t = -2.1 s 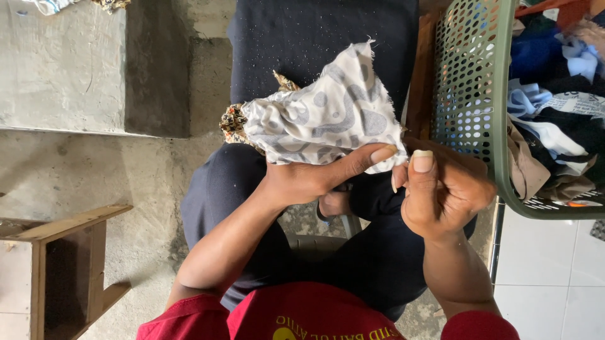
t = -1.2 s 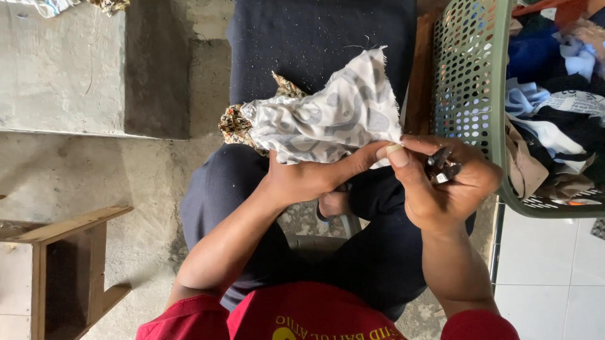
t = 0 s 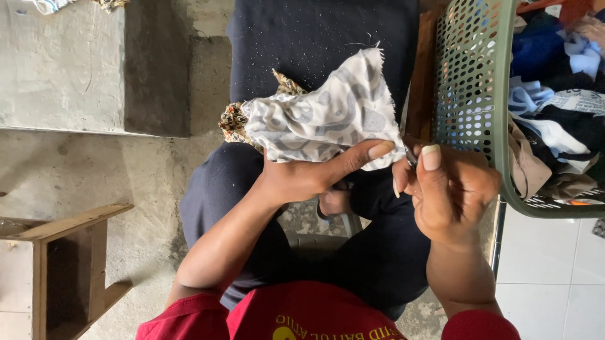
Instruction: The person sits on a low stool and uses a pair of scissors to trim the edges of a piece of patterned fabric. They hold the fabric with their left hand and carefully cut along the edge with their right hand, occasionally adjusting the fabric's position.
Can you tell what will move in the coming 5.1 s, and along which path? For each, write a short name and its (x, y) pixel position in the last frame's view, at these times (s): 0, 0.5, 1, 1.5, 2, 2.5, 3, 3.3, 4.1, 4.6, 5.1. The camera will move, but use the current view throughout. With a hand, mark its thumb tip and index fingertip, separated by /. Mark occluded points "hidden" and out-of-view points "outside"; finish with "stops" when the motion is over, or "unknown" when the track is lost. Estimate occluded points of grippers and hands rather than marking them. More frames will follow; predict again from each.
white and gray patterned fabric: (329, 116) (332, 119) (332, 118) (332, 119) (334, 120) (334, 120) (332, 119) (332, 119) (340, 126) (337, 119) (335, 116)
small metal thread scissors: (412, 158) (414, 158) (413, 159) (415, 159) (418, 156) (418, 156) (415, 155) (413, 154) (457, 160) (452, 161) (443, 169)
left hand: (354, 158)/(380, 142) (348, 160)/(379, 143) (367, 157)/(385, 139) (336, 177)/(389, 150) (339, 185)/(385, 156) (339, 156)/(386, 148) (337, 147)/(383, 147) (337, 146)/(383, 144) (340, 176)/(396, 155) (375, 155)/(383, 131) (363, 156)/(381, 132)
right hand: (425, 151)/(423, 196) (425, 148)/(425, 199) (425, 148)/(409, 189) (426, 146)/(411, 191) (430, 147)/(419, 195) (428, 146)/(420, 193) (424, 145)/(418, 192) (423, 145)/(417, 194) (408, 144)/(418, 142) (407, 135)/(418, 137) (404, 152)/(414, 144)

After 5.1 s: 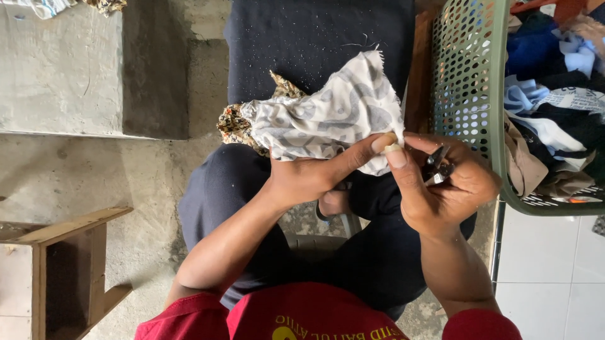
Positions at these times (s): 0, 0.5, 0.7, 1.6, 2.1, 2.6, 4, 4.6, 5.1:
white and gray patterned fabric: (331, 115) (330, 117) (330, 114) (331, 112) (332, 114) (331, 113) (340, 131) stops
small metal thread scissors: (438, 166) (410, 167) (407, 164) (401, 148) (402, 146) (403, 149) (420, 152) stops
left hand: (360, 155)/(377, 131) (376, 153)/(382, 126) (344, 154)/(370, 134) (371, 148)/(376, 130) (367, 147)/(375, 129) (371, 149)/(375, 129) (361, 181)/(397, 164) (356, 181)/(396, 162) (366, 178)/(399, 164)
right hand: (399, 150)/(409, 143) (424, 140)/(422, 188) (419, 139)/(419, 185) (413, 138)/(398, 174) (412, 137)/(396, 171) (416, 137)/(402, 176) (434, 149)/(426, 190) (434, 150)/(424, 189) (433, 149)/(419, 185)

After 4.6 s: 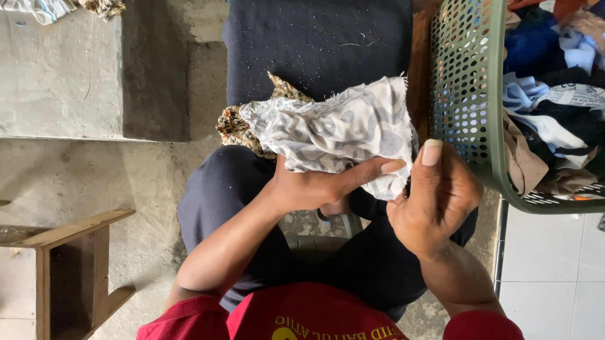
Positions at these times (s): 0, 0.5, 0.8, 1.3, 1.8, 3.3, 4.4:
white and gray patterned fabric: (337, 131) (337, 132) (338, 136) (341, 140) (341, 140) (348, 142) (349, 142)
small metal thread scissors: (416, 151) (416, 149) (416, 145) (420, 146) (421, 145) (432, 134) (433, 133)
left hand: (354, 180)/(394, 161) (363, 178)/(396, 164) (389, 180)/(381, 187) (394, 182)/(367, 193) (400, 181)/(394, 165) (399, 189)/(402, 159) (396, 190)/(399, 161)
right hand: (430, 149)/(421, 188) (430, 147)/(416, 184) (432, 148)/(421, 188) (436, 149)/(421, 187) (435, 147)/(421, 184) (446, 136)/(426, 174) (447, 138)/(428, 176)

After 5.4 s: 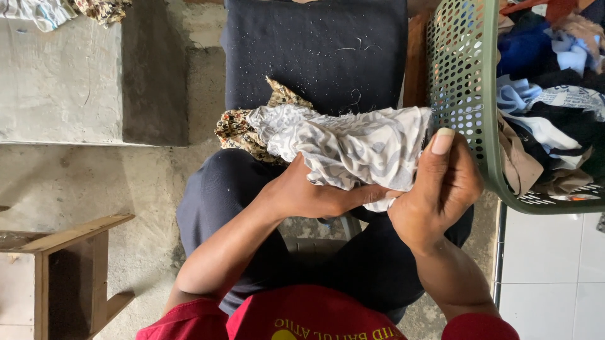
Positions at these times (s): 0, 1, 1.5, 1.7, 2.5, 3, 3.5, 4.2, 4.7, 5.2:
white and gray patterned fabric: (348, 147) (346, 146) (327, 127) (319, 117) (324, 120) (325, 124) (326, 125) (326, 127) (328, 128) (331, 131)
small metal thread scissors: (432, 130) (437, 142) (414, 165) (405, 169) (389, 172) (392, 171) (392, 171) (393, 170) stops
left hand: (387, 193)/(392, 147) (388, 196)/(392, 156) (372, 153)/(369, 139) (363, 144)/(353, 123) (322, 173)/(364, 145) (333, 179)/(374, 149) (331, 180)/(374, 147) (331, 179)/(375, 149) (332, 173)/(375, 151) (349, 170)/(379, 151)
right hand: (443, 137)/(422, 172) (416, 145)/(415, 156) (381, 158)/(390, 171) (373, 159)/(384, 170) (402, 158)/(378, 181) (409, 155)/(395, 194) (409, 154)/(395, 194) (411, 155)/(395, 194) stops

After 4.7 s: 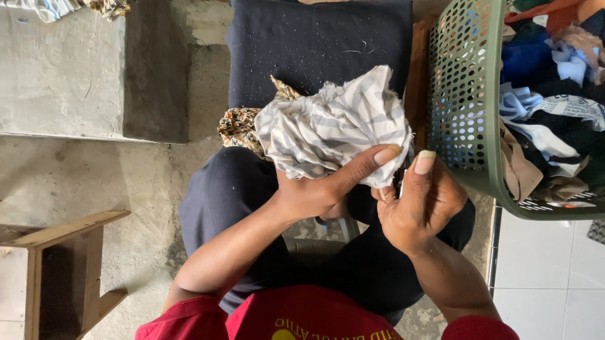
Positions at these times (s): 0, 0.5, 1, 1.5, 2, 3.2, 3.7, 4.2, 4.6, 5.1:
white and gray patterned fabric: (337, 128) (340, 131) (338, 130) (335, 129) (339, 133) (311, 112) (307, 118) (301, 117) (303, 118) (298, 115)
small metal thread scissors: (405, 171) (407, 169) (408, 166) (409, 163) (420, 173) (426, 164) (423, 166) (418, 168) (418, 161) (419, 162)
left hand: (338, 174)/(383, 153) (356, 171)/(387, 153) (342, 172)/(387, 154) (339, 180)/(385, 153) (358, 182)/(389, 163) (362, 133)/(360, 90) (360, 147)/(356, 127) (286, 115)/(360, 140) (300, 122)/(357, 149) (323, 143)/(358, 147)
right hand: (424, 157)/(405, 195) (427, 157)/(403, 194) (429, 155)/(401, 190) (426, 153)/(399, 190) (430, 169)/(409, 186) (393, 154)/(399, 144) (392, 153)/(397, 147) (383, 158)/(398, 161) (382, 164)/(393, 144) (382, 157)/(394, 162)

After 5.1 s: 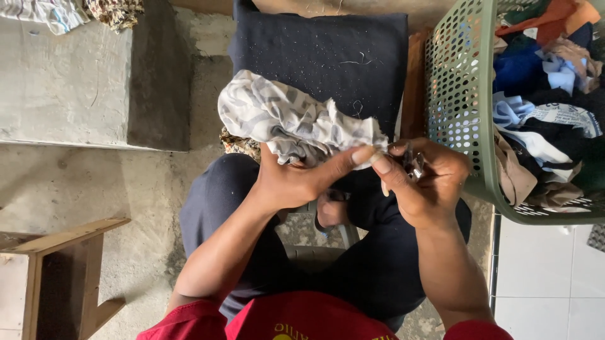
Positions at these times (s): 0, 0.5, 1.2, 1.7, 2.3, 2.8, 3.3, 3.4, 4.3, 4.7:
white and gray patterned fabric: (299, 121) (299, 116) (302, 113) (304, 116) (303, 115) (306, 116) (314, 118) (314, 120) (300, 112) (301, 118)
small metal thread scissors: (414, 165) (416, 160) (430, 150) (438, 140) (420, 148) (432, 144) (439, 142) (435, 146) (411, 147) (423, 148)
left hand: (322, 148)/(356, 151) (340, 154)/(359, 147) (281, 115)/(356, 152) (282, 119)/(332, 119) (360, 161)/(349, 135) (360, 162)/(350, 140) (364, 158)/(353, 135) (364, 159)/(352, 134) (377, 136)/(347, 112) (360, 141)/(338, 110)
right hand: (378, 160)/(390, 165) (383, 150)/(388, 171) (402, 132)/(399, 155) (412, 131)/(404, 132) (381, 138)/(385, 155) (398, 122)/(399, 144) (416, 116)/(411, 135) (417, 116)/(412, 133) (384, 141)/(392, 120) (385, 134)/(387, 128)

